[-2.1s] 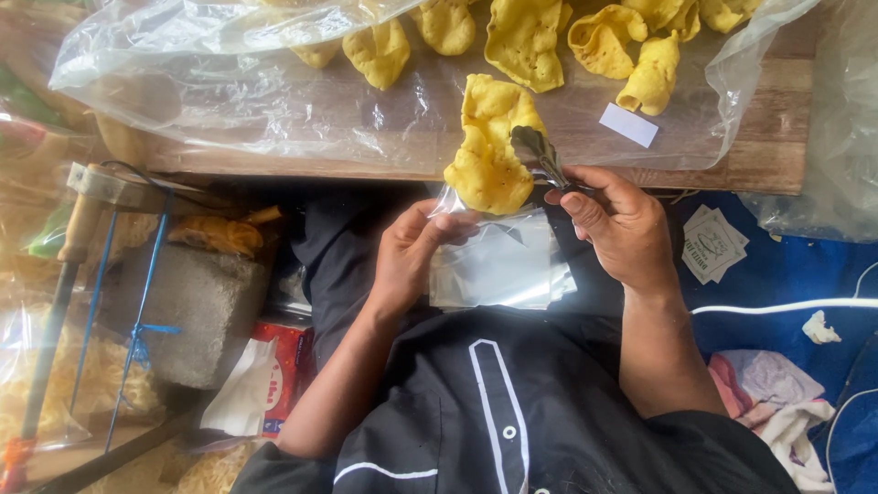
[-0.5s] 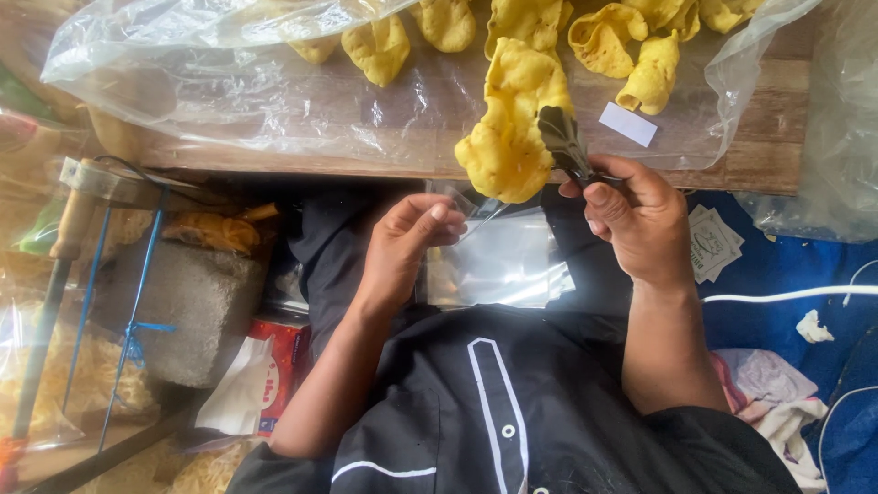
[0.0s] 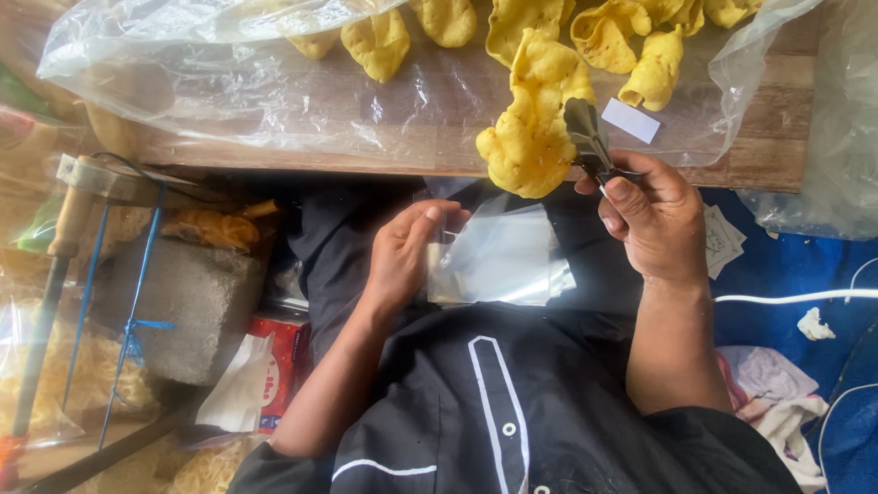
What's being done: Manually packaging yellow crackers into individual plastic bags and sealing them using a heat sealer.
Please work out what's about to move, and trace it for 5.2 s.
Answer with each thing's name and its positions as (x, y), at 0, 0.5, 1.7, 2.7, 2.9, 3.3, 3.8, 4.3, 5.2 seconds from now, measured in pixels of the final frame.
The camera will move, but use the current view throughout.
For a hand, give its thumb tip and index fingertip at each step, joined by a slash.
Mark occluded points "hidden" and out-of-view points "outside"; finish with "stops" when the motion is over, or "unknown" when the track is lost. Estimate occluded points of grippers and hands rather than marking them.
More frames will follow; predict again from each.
metal tongs: (593, 148) (572, 161) (587, 120) (507, 225) (516, 214) (497, 242) (568, 194) (633, 166) (630, 165)
large puffy yellow cracker: (534, 117) (515, 135) (563, 100) (578, 96) (578, 96) (578, 96) (578, 96) (578, 96) (558, 101)
small clear plastic bag: (464, 222) (452, 209) (413, 206) (406, 198) (409, 230) (426, 206) (442, 258) (445, 250) (443, 216)
left hand: (440, 207)/(458, 208) (463, 221)/(458, 209) (389, 190)/(394, 188) (443, 226)/(445, 227) (465, 261)/(470, 244) (455, 242)/(448, 230) (444, 282)/(428, 259) (443, 266)/(439, 259) (412, 234)/(410, 224)
right hand: (611, 174)/(604, 154) (585, 187)/(585, 166) (591, 150)/(612, 122) (537, 242)/(525, 219) (535, 239)/(531, 211) (520, 261)/(509, 233) (582, 229)/(590, 178) (651, 194)/(646, 178) (645, 204)/(652, 168)

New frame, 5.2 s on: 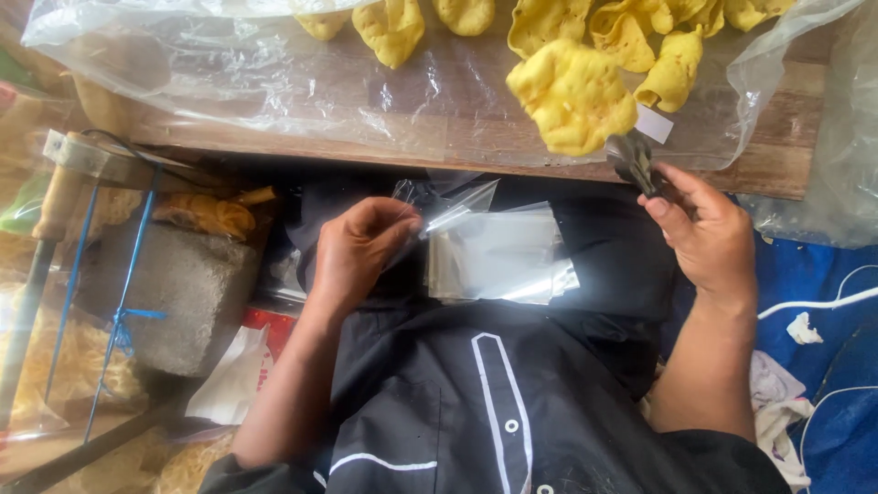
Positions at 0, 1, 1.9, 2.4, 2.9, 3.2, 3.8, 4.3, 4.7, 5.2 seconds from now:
metal tongs: (637, 165) (604, 242) (570, 227) (536, 226) (519, 229) (512, 232) (508, 235) (503, 241) (494, 241) (473, 200)
large puffy yellow cracker: (572, 96) (500, 241) (475, 215) (467, 209) (460, 214) (457, 217) (456, 221) (448, 229) (453, 247) (458, 265)
small clear plastic bag: (446, 210) (459, 234) (444, 211) (438, 208) (437, 210) (438, 213) (441, 218) (444, 224) (452, 231) (456, 247)
left hand: (414, 227)/(412, 216) (426, 250)/(427, 228) (454, 239)/(442, 190) (467, 235)/(444, 185) (472, 242)/(451, 187) (473, 245)/(456, 189) (443, 211)/(437, 207) (440, 209)/(436, 208) (478, 243)/(478, 237) (422, 187)/(426, 185)
right hand: (650, 206)/(658, 169) (638, 278)/(623, 226) (611, 248)/(598, 204) (579, 244)/(562, 206) (553, 242)/(534, 212) (549, 247)/(531, 216) (546, 251)/(526, 220) (542, 255)/(522, 226) (516, 259)/(502, 228) (471, 266)/(519, 166)

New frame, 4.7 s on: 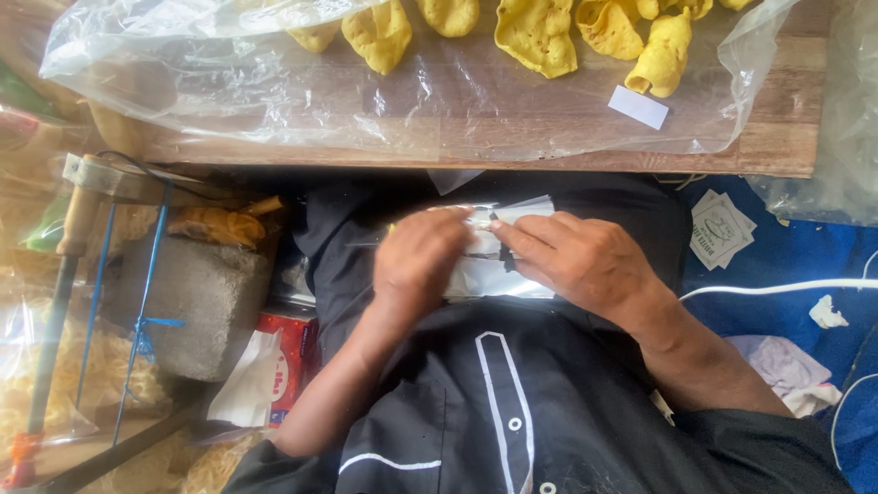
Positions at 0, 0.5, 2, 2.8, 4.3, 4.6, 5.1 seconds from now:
metal tongs: (488, 237) (465, 198) (579, 36) (607, 62) (573, 81) (582, 76) (548, 86)
large puffy yellow cracker: (444, 244) (454, 263) (390, 208) (390, 208) (407, 211) (412, 196) (461, 89)
small clear plastic bag: (446, 229) (454, 245) (402, 186) (400, 188) (419, 191) (427, 172) (474, 50)
flat curled yellow cracker: (535, 36) (535, 36) (542, 27) (542, 66) (538, 61) (545, 63) (539, 97)
left hand: (473, 240)/(473, 234) (416, 188)/(421, 186) (353, 228)/(380, 204) (354, 226)/(380, 204) (369, 221)/(391, 202) (366, 202)/(398, 183) (408, 96)/(455, 89)
right hand: (512, 254)/(495, 224) (467, 263)/(510, 162) (592, 58)/(610, 24) (624, 82)/(649, 63) (588, 115)/(598, 58) (604, 110)/(602, 56) (587, 112)/(564, 84)

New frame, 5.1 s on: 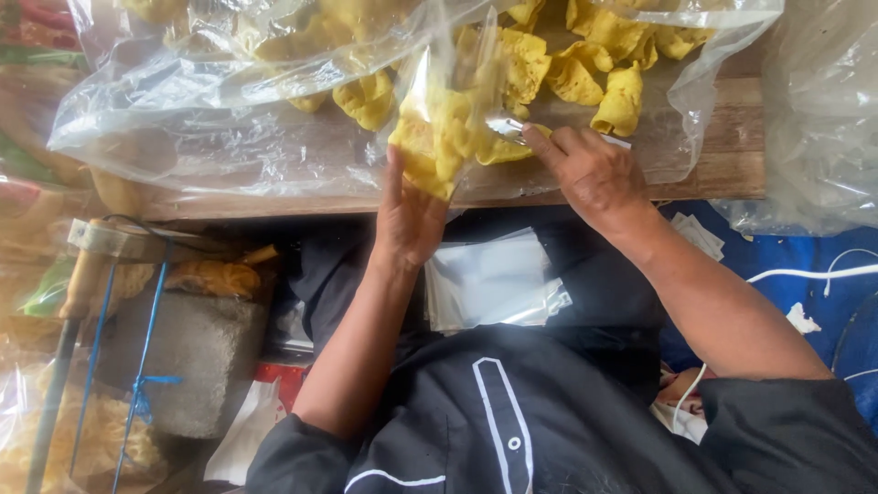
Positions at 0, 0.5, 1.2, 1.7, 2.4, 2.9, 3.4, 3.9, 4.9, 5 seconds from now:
metal tongs: (514, 130) (532, 117) (539, 119) (515, 119) (512, 142) (482, 145) (514, 130) (515, 125) (551, 174) (558, 175)
large puffy yellow cracker: (434, 139) (443, 118) (442, 105) (431, 99) (413, 95) (368, 149) (352, 181) (429, 161) (393, 214) (384, 218)
small clear plastic bag: (443, 104) (447, 88) (447, 79) (434, 77) (415, 75) (366, 117) (352, 151) (433, 132) (409, 190) (401, 194)
flat curled yellow cracker: (506, 141) (511, 137) (508, 138) (496, 143) (481, 150) (468, 140) (483, 146) (490, 148) (495, 153) (495, 153)
left hand: (384, 149)/(429, 138) (399, 128)/(435, 110) (390, 109)/(433, 103) (379, 115)/(424, 99) (377, 118)/(408, 87) (329, 172)/(365, 133) (316, 203)/(349, 165) (393, 176)/(431, 146) (346, 222)/(380, 206) (340, 226)/(365, 213)
right hand: (552, 151)/(528, 129) (571, 133)/(543, 103) (570, 145)/(550, 110) (554, 140)/(530, 118) (559, 151)/(527, 131) (540, 146)/(493, 131) (537, 145)/(522, 106) (538, 143)/(533, 97) (579, 195)/(571, 166) (585, 195)/(577, 166)

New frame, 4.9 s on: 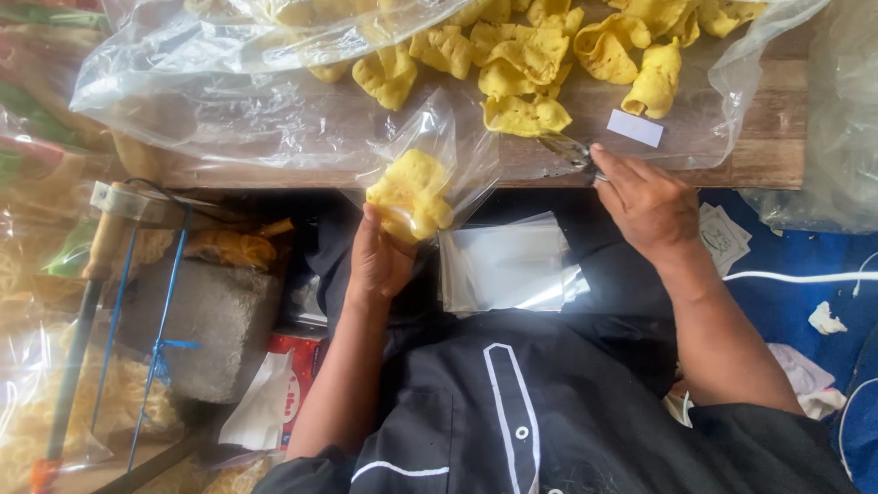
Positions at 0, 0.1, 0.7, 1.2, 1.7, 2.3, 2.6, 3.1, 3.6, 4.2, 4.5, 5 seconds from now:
metal tongs: (573, 158) (582, 159) (617, 179) (585, 170) (605, 183) (584, 192) (587, 192) (574, 163) (615, 174) (552, 186) (546, 197) (521, 203)
large puffy yellow cracker: (410, 195) (401, 198) (389, 204) (394, 212) (398, 215) (403, 216) (402, 215) (400, 205) (405, 206) (418, 225) (416, 233) (430, 247)
small clear plastic bag: (427, 170) (419, 175) (408, 185) (411, 194) (413, 199) (419, 206) (419, 204) (417, 193) (423, 196) (429, 214) (422, 224) (442, 238)
flat curled yellow cracker: (525, 117) (525, 117) (525, 117) (526, 142) (545, 159) (529, 179) (534, 188) (518, 159) (550, 169) (493, 191) (469, 207) (460, 220)
left hand: (363, 201)/(397, 186) (356, 205)/(381, 193) (348, 208)/(369, 201) (354, 217)/(373, 206) (359, 220)/(376, 210) (372, 222)/(381, 204) (372, 221)/(382, 204) (374, 213)/(382, 199) (374, 211)/(379, 195) (384, 225)/(394, 200) (383, 236)/(391, 204) (385, 242)/(409, 203)
right hand: (602, 181)/(595, 150) (609, 181)/(602, 150) (640, 214)/(643, 165) (616, 187)/(605, 195) (640, 209)/(624, 202) (624, 221)/(609, 193) (632, 223)/(616, 196) (614, 193)/(600, 167) (657, 211)/(640, 168) (592, 215)/(574, 175) (599, 223)/(573, 184) (572, 221)/(542, 181)

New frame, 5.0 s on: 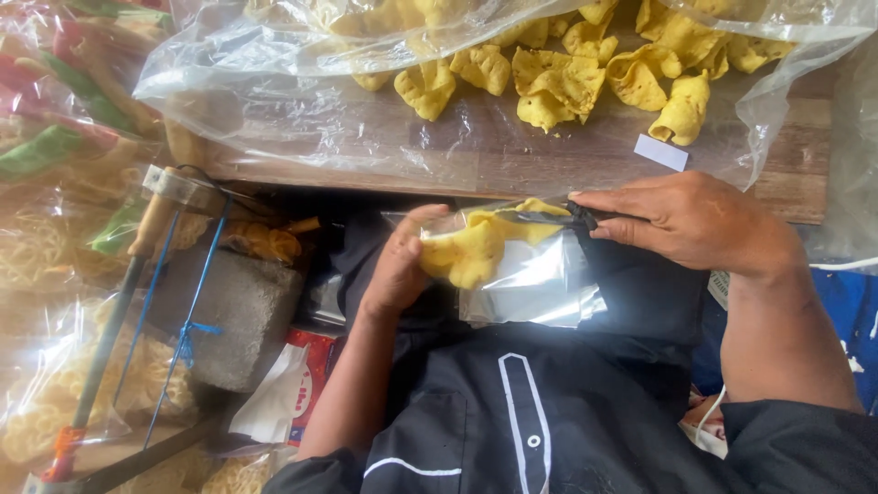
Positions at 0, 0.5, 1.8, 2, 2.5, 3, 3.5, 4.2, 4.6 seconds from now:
metal tongs: (556, 218) (540, 240) (545, 186) (541, 201) (520, 207) (539, 200) (550, 203) (545, 216) (532, 224)
large puffy yellow cracker: (461, 254) (471, 304) (467, 259) (465, 258) (464, 262) (470, 260) (469, 249) (464, 260) (450, 269)
small clear plastic bag: (473, 247) (487, 281) (469, 237) (467, 239) (464, 243) (468, 239) (468, 233) (468, 243) (460, 253)
flat curled yellow cracker: (519, 222) (512, 255) (477, 215) (471, 221) (462, 225) (469, 220) (468, 219) (476, 229) (475, 231)
left hand: (419, 245)/(443, 211) (425, 268)/(467, 254) (449, 280)/(465, 225) (450, 275)/(462, 220) (454, 261)/(465, 219) (461, 274)/(466, 224) (466, 270)/(463, 216) (467, 276)/(468, 224) (453, 235)/(461, 217)
right hand: (605, 239)/(578, 199) (590, 256)/(557, 223) (589, 213)/(571, 164) (592, 223)/(569, 179) (566, 232)/(539, 193) (586, 223)/(557, 179) (598, 225)/(577, 175) (597, 230)/(574, 199) (582, 238)/(558, 205)

